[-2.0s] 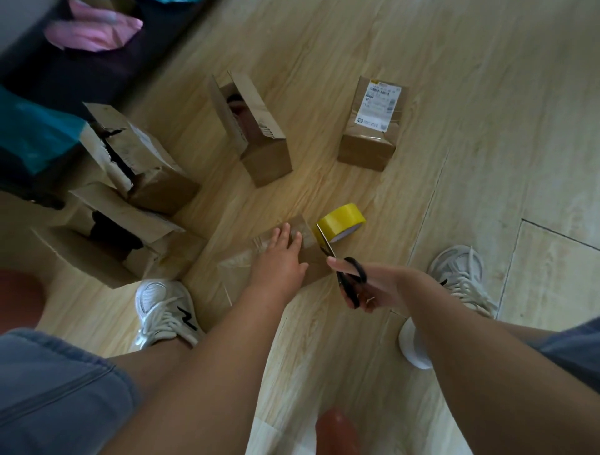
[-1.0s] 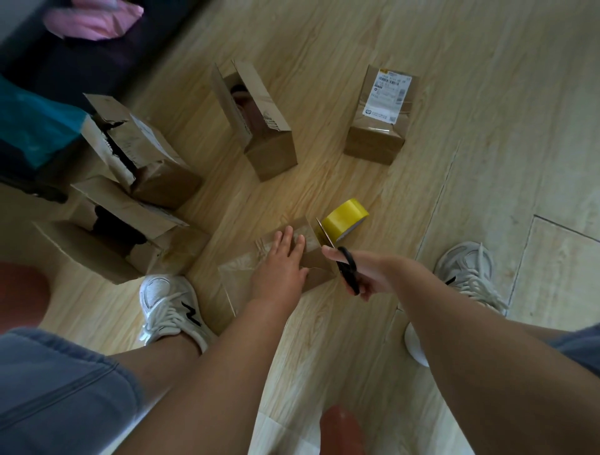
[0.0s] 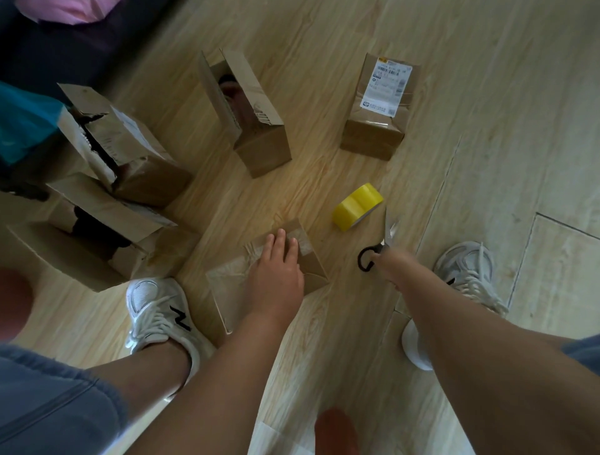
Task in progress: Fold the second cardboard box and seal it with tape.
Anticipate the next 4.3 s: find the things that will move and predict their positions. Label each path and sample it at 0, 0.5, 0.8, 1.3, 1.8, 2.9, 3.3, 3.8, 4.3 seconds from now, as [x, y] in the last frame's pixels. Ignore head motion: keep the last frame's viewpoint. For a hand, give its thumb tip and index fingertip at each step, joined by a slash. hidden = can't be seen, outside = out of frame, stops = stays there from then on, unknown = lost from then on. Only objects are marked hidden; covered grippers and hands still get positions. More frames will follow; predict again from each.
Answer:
wide cardboard box with white label: [265, 272] [265, 273] [266, 272] [266, 271] [265, 272] [262, 269] [264, 270] [263, 275] [271, 227]
left hand: [297, 259]/[292, 231] [293, 269]/[290, 246] [295, 264]/[291, 238] [301, 260]/[292, 230] [301, 261]/[292, 230] [294, 271]/[281, 235] [294, 270]/[280, 234] [227, 275]/[191, 261] [221, 238]/[216, 250]
right hand: [380, 254]/[389, 255] [398, 216]/[391, 177] [392, 213]/[376, 175] [358, 222]/[371, 203] [355, 217]/[370, 198] [310, 251]/[306, 233] [313, 259]/[311, 252] [301, 250]/[294, 248] [321, 222]/[333, 239]

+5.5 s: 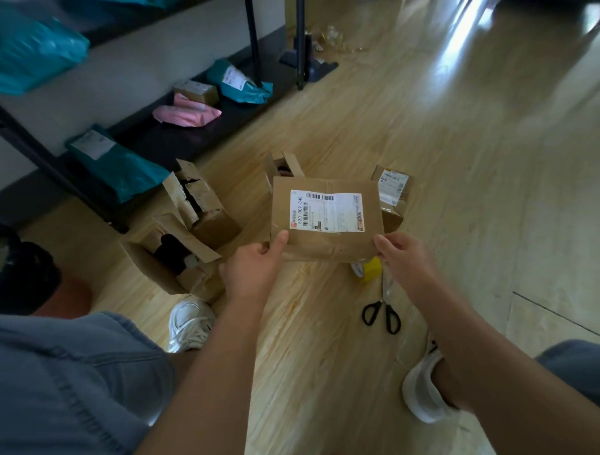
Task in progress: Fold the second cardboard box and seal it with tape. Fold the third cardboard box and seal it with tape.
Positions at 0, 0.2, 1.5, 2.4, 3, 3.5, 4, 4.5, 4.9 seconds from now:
wide cardboard box with white label: [327, 219] [326, 209] [382, 183] [391, 173] stops
narrow cardboard box with serrated flaps: [283, 167] [283, 167] [283, 167] [283, 167] [289, 170] [285, 183] [288, 253] [293, 260] [294, 258]
left hand: [286, 228]/[279, 264] [278, 223]/[275, 237] [332, 189]/[326, 184] [344, 179]/[341, 165] [291, 189]/[274, 187] [277, 208]/[280, 213] [292, 281]/[291, 276] [293, 291]/[286, 268] [293, 280]/[292, 269]
right hand: [375, 233]/[371, 236] [375, 236]/[367, 234] [422, 208]/[421, 197] [439, 164]/[441, 167] [305, 199]/[309, 183] [317, 211]/[314, 199] [317, 291]/[317, 266] [311, 284]/[313, 283] [296, 302]/[310, 273]

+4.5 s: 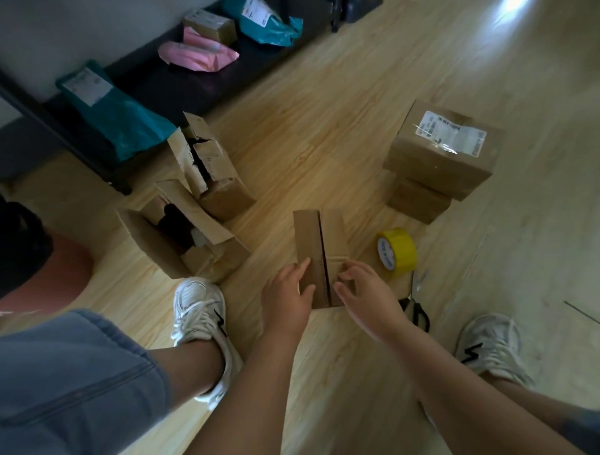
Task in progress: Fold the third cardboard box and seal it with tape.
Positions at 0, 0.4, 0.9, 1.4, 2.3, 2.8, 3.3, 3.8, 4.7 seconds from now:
narrow cardboard box with serrated flaps: [322, 257] [323, 256] [340, 253] [343, 250] [337, 239] [331, 241] [349, 245] [352, 265] [335, 262]
left hand: [314, 285]/[307, 256] [315, 272]/[314, 258] [310, 263]/[321, 254] [303, 251]/[313, 257] [303, 253]/[305, 254] [285, 252]/[294, 249] [306, 235]/[305, 243] [320, 250]/[311, 240] [311, 257]/[309, 265]
right hand: [337, 280]/[338, 277] [317, 299]/[335, 265] [326, 295]/[357, 264] [380, 267]/[378, 267] [383, 240]/[385, 219] [387, 273]/[368, 238] [378, 249]/[370, 233] [395, 238]/[375, 244] [376, 251]/[363, 231]

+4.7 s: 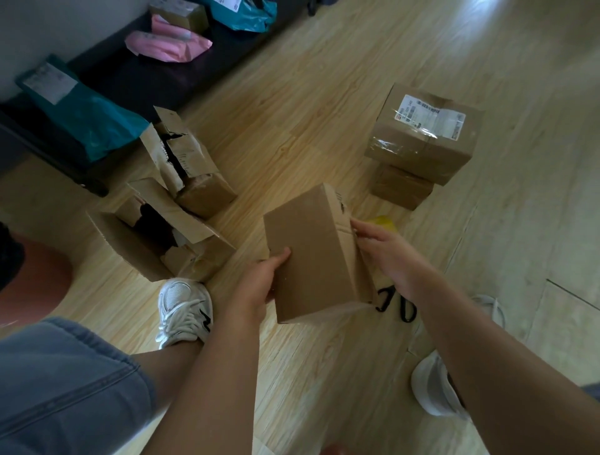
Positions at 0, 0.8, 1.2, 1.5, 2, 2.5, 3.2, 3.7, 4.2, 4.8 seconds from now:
yellow tape roll: [383, 227] [383, 227] [383, 227] [383, 227] [388, 227] [420, 208] [475, 295] [479, 319] [450, 322] [442, 322]
narrow cardboard box with serrated flaps: [318, 254] [326, 254] [326, 247] [310, 239] [325, 253] stops
left hand: [293, 250]/[292, 259] [300, 249]/[310, 253] [324, 255]/[308, 249] [314, 253]/[290, 244] [296, 236]/[278, 220] [327, 216]/[326, 200] [352, 184]/[341, 177] [332, 185]/[337, 191] [344, 198]/[347, 204] [328, 200]/[326, 205]
right hand: [357, 241]/[344, 221] [334, 250]/[348, 220] [359, 255]/[356, 235] [343, 237]/[339, 219] [371, 250]/[393, 242] [400, 226]/[412, 206] [377, 224]/[392, 197] [359, 235]/[377, 201] [354, 248]/[366, 232] [337, 247]/[361, 232]

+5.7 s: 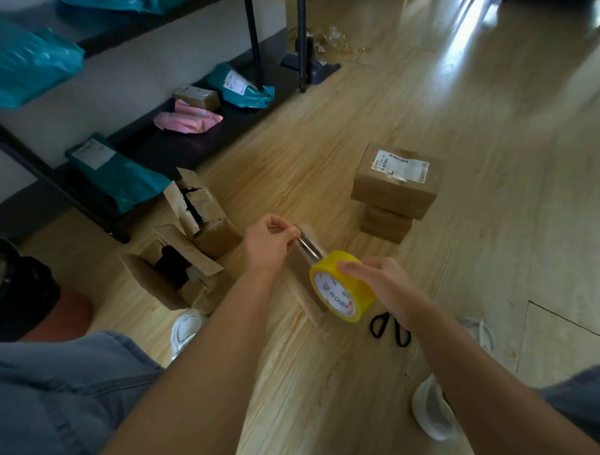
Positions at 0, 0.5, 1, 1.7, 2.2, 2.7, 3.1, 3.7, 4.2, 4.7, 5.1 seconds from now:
yellow tape roll: [341, 286] [339, 270] [327, 274] [322, 263] [318, 266] [319, 266] [318, 265] [318, 266] [337, 287] [349, 300] [349, 310]
narrow cardboard box with serrated flaps: [303, 276] [303, 276] [303, 276] [303, 276] [308, 275] [310, 278] [307, 281] [310, 278] [311, 276] [312, 274] [318, 275]
left hand: [292, 231]/[288, 229] [279, 196]/[275, 194] [278, 207]/[275, 205] [275, 224]/[274, 222] [274, 228]/[273, 225] [282, 242]/[283, 239] [283, 248]/[283, 250] [295, 236]/[296, 240] [294, 233]/[295, 242] [293, 233]/[286, 256] [295, 235]/[284, 260]
right hand: [336, 263]/[354, 291] [326, 237]/[357, 251] [314, 242]/[331, 264] [319, 241]/[328, 262] [312, 239]/[323, 260] [313, 237]/[322, 259] [311, 240]/[319, 264] [305, 238]/[318, 263] [322, 259]/[334, 287] [337, 270]/[356, 305] [341, 286]/[363, 315]

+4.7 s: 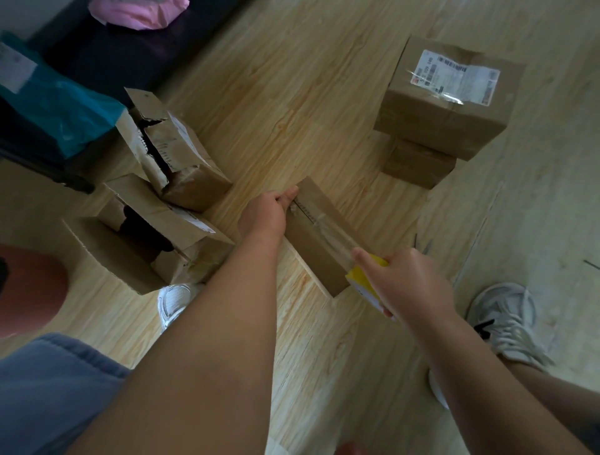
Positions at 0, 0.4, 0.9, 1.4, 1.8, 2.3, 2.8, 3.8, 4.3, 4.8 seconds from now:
yellow tape roll: [370, 284] [368, 289] [367, 290] [367, 299] [371, 289] [372, 285] [370, 286] [374, 282] [400, 286] [421, 281]
narrow cardboard box with serrated flaps: [321, 236] [328, 237] [328, 237] [321, 242] [319, 227] [315, 225] [315, 226] [316, 221] [317, 250] [341, 263]
left hand: [295, 183]/[286, 213] [297, 186]/[285, 217] [297, 185]/[285, 203] [320, 230]/[298, 196] [317, 212]/[299, 182] [327, 240]/[318, 207] [334, 259]/[338, 228] [335, 265]/[369, 217] [329, 277]/[352, 208] [358, 293]/[359, 200]
right hand: [355, 245]/[379, 289] [359, 260]/[384, 294] [358, 264]/[382, 297] [357, 263]/[380, 296] [353, 246]/[377, 274] [361, 253]/[369, 279] [357, 251]/[366, 272] [369, 275]/[370, 288] [379, 270]/[407, 300] [396, 257]/[430, 288]

